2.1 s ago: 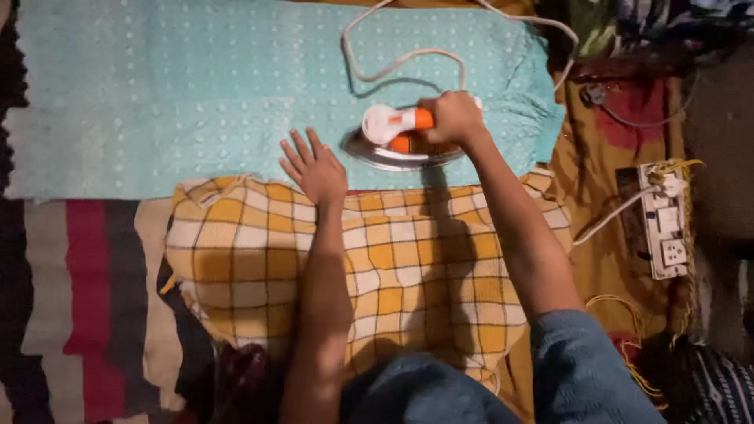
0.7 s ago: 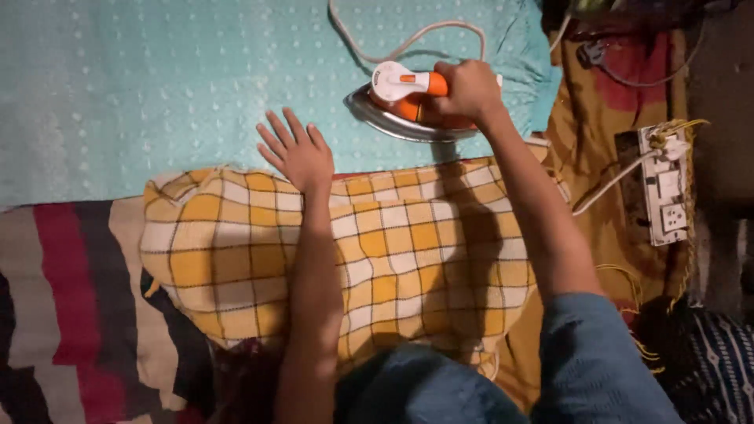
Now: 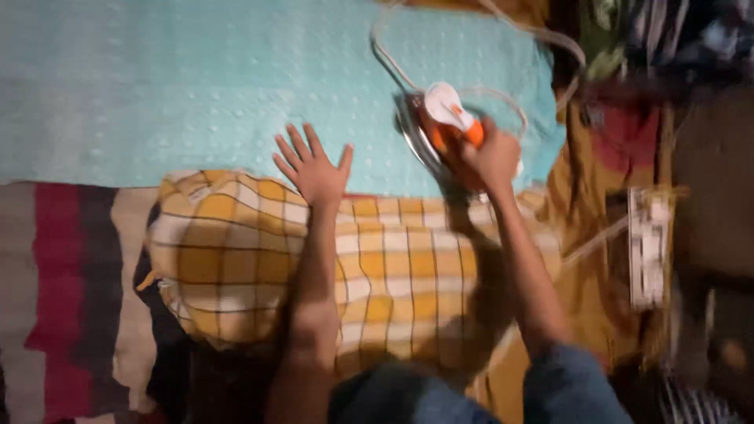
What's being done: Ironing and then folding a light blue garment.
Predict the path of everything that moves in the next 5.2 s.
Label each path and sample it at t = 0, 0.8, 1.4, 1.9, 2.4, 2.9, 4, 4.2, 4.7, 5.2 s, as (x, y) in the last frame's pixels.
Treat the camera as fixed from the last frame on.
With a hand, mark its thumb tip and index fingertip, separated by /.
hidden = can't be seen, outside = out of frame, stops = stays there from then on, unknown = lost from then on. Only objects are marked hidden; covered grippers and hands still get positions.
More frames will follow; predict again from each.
orange and white electric iron: (452, 144) (464, 162) (474, 171) (481, 145) (470, 172) (477, 155) (530, 178) (531, 158) (527, 155) (533, 136)
left hand: (354, 148)/(309, 127) (353, 145)/(310, 119) (353, 140)/(311, 113) (347, 160)/(309, 134) (412, 150)/(412, 121) (408, 144)/(412, 115) (413, 142)/(404, 111) stops
right hand: (466, 142)/(480, 124) (474, 158)/(490, 152) (483, 161)/(492, 163) (492, 124)/(515, 120) (476, 159)/(499, 137) (486, 154)/(508, 117) (542, 183)/(568, 156) (544, 170)/(569, 140) (538, 164)/(568, 133) (548, 136)/(570, 110)

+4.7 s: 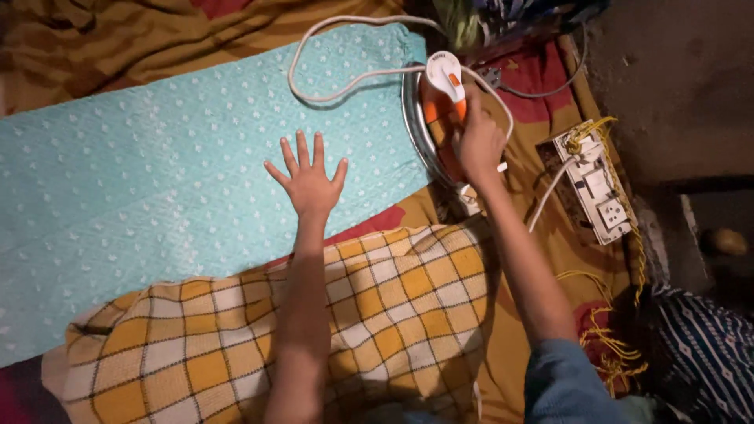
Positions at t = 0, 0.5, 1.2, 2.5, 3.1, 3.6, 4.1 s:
orange and white electric iron: (447, 124) (441, 105) (399, 146) (340, 151) (350, 180) (357, 209) (329, 203)
left hand: (344, 162)/(317, 134) (343, 162)/(316, 134) (324, 164)/(312, 137) (290, 154)/(268, 137) (310, 195)/(302, 169) (301, 223)/(277, 194) (297, 221)/(273, 193)
right hand: (461, 127)/(471, 88) (454, 98)/(460, 67) (413, 148)/(406, 111) (353, 152)/(350, 111) (358, 178)/(361, 140) (369, 211)/(373, 172) (337, 195)/(336, 164)

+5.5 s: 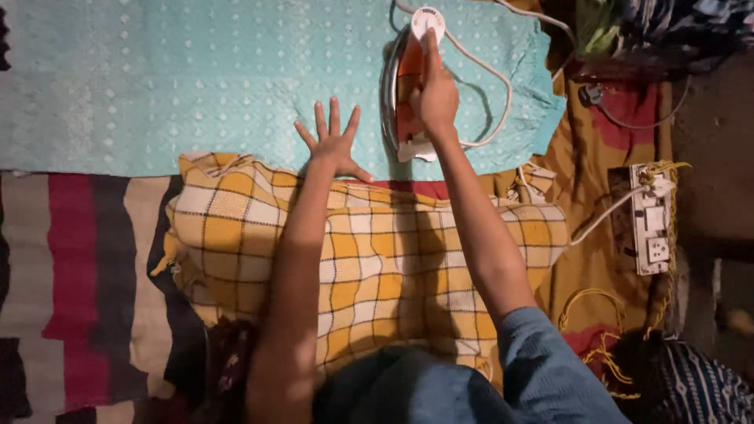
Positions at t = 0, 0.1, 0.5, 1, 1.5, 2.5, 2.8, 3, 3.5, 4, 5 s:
orange and white electric iron: (416, 92) (413, 102) (409, 159) (416, 99) (409, 170) (391, 138) (388, 167) (387, 159) (377, 102) (374, 152) (360, 118)
left hand: (370, 185)/(355, 107) (371, 186)/(357, 107) (372, 185)/(351, 113) (368, 192)/(356, 112) (375, 190)/(356, 114) (369, 127)/(346, 95) (367, 125)/(344, 89) (372, 127)/(344, 91) (344, 107)/(317, 84) (331, 63)/(308, 48) (283, 66)/(276, 58)
right hand: (422, 89)/(435, 32) (422, 97)/(430, 45) (425, 159)/(423, 117) (421, 99)/(433, 41) (421, 185)/(424, 131) (389, 135)/(407, 75) (389, 177)/(402, 124) (384, 160)/(401, 107) (382, 99)/(398, 34) (377, 167)/(387, 111) (366, 124)/(371, 67)

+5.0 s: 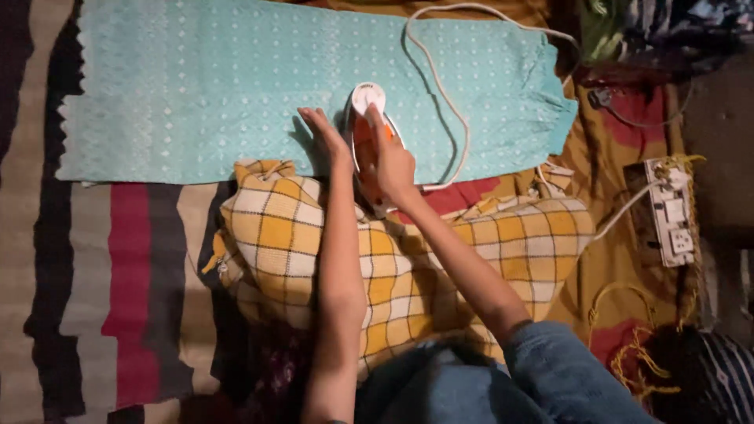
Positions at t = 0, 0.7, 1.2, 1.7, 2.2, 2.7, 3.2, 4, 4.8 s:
orange and white electric iron: (372, 147) (357, 118) (379, 176) (374, 165) (364, 156) (364, 162) (335, 158) (316, 117) (321, 117)
left hand: (305, 112)/(298, 108) (301, 134)/(300, 129) (285, 137)/(298, 137) (305, 131)/(302, 148) (341, 145)/(324, 154) (323, 146)/(303, 153) (304, 182)/(291, 134) (306, 189)/(257, 142) (306, 183)/(255, 129)
right hand: (378, 152)/(378, 104) (360, 115)/(362, 67) (388, 170)/(383, 133) (381, 168)/(382, 124) (358, 166)/(371, 126) (358, 164)/(368, 127) (334, 153)/(339, 121) (323, 113)/(316, 72) (319, 97)/(323, 78)

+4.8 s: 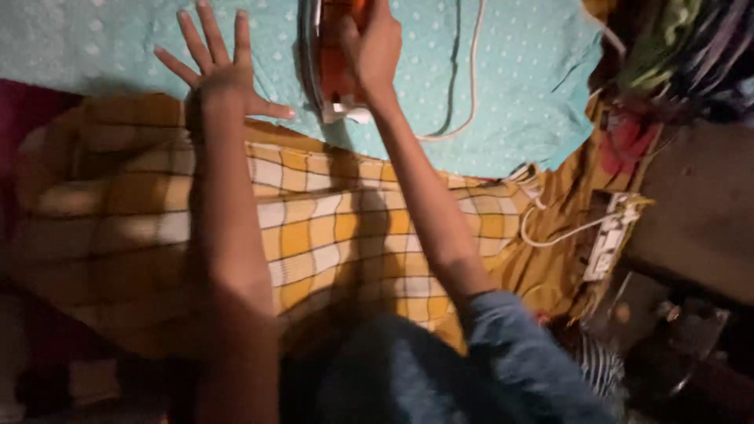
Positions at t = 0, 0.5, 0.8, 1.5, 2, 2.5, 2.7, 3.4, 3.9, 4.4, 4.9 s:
orange and white electric iron: (344, 47) (358, 93) (389, 88) (357, 122) (303, 37) (320, 95) (315, 78) (262, 47) (235, 39) (199, 15) (292, 97)
left hand: (293, 123)/(244, 19) (259, 100)/(220, 23) (248, 116)/(209, 11) (245, 122)/(181, 4) (181, 40)/outside (152, 27)/outside (125, 22)/outside (34, 4)/outside outside outside (159, 11)/outside
right hand: (351, 17)/outside (359, 93)/(376, 37) (390, 83)/(405, 22) (363, 125)/(364, 88) (311, 38)/outside (332, 104)/(323, 65) (321, 82)/(323, 43) (253, 55)/outside (238, 47)/(236, 5) (203, 9)/outside (284, 105)/(300, 72)

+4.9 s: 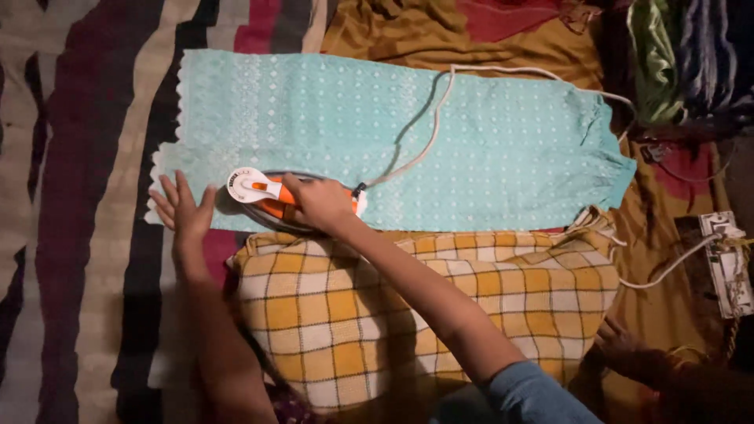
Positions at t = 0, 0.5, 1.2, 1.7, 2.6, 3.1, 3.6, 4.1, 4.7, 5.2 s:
orange and white electric iron: (289, 200) (283, 186) (351, 196) (336, 155) (400, 181) (402, 172) (431, 208) (445, 172) (493, 214) (534, 161)
left hand: (213, 185)/(177, 168) (221, 199)/(174, 183) (216, 192)/(166, 173) (214, 192)/(178, 171) (286, 202)/(227, 152) (335, 190)/(304, 164) (324, 186)/(300, 161) (322, 184)/(299, 160) (318, 183)/(296, 157) (317, 178)/(296, 151)
right hand: (284, 206)/(290, 183) (273, 185)/(282, 163) (351, 196)/(357, 176) (334, 155)/(343, 138) (410, 177)/(413, 165) (404, 165)/(417, 154) (437, 213)/(440, 193) (447, 169)/(459, 156) (505, 215)/(512, 204) (543, 159)/(555, 151)

